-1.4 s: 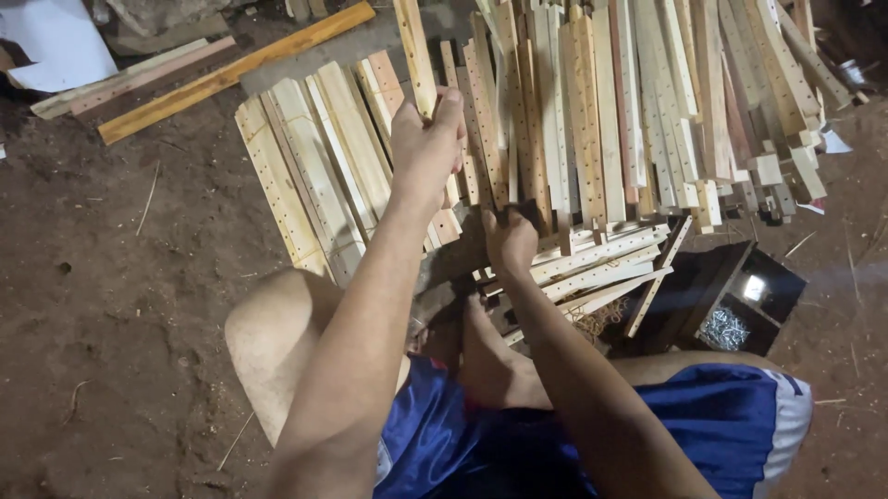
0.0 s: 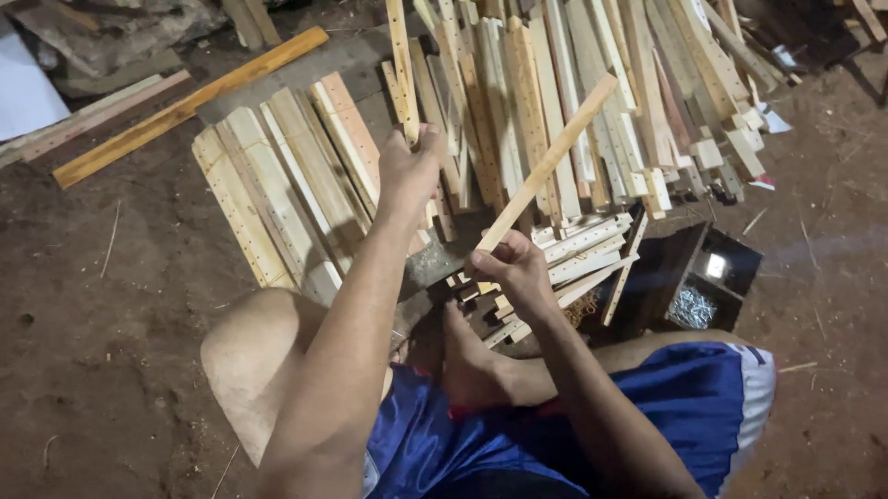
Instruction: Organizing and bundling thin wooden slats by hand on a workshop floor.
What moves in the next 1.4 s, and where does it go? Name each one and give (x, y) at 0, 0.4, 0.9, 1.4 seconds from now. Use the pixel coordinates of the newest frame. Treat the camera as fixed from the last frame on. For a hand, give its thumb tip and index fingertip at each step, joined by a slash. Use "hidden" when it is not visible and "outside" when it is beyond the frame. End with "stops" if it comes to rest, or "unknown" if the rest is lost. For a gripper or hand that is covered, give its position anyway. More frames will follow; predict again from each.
yellowish wooden slat with drilled holes: (404, 80) (446, 92) (378, 89) (360, 77)
pale thin wooden slat: (547, 164) (579, 273) (568, 293) (568, 293)
left hand: (430, 128)/(428, 139) (448, 115)/(464, 131) (381, 103)/(403, 119) (365, 103)/(389, 126)
right hand: (470, 255)/(481, 240) (503, 285)/(509, 290) (462, 252)/(459, 250) (436, 219)/(452, 220)

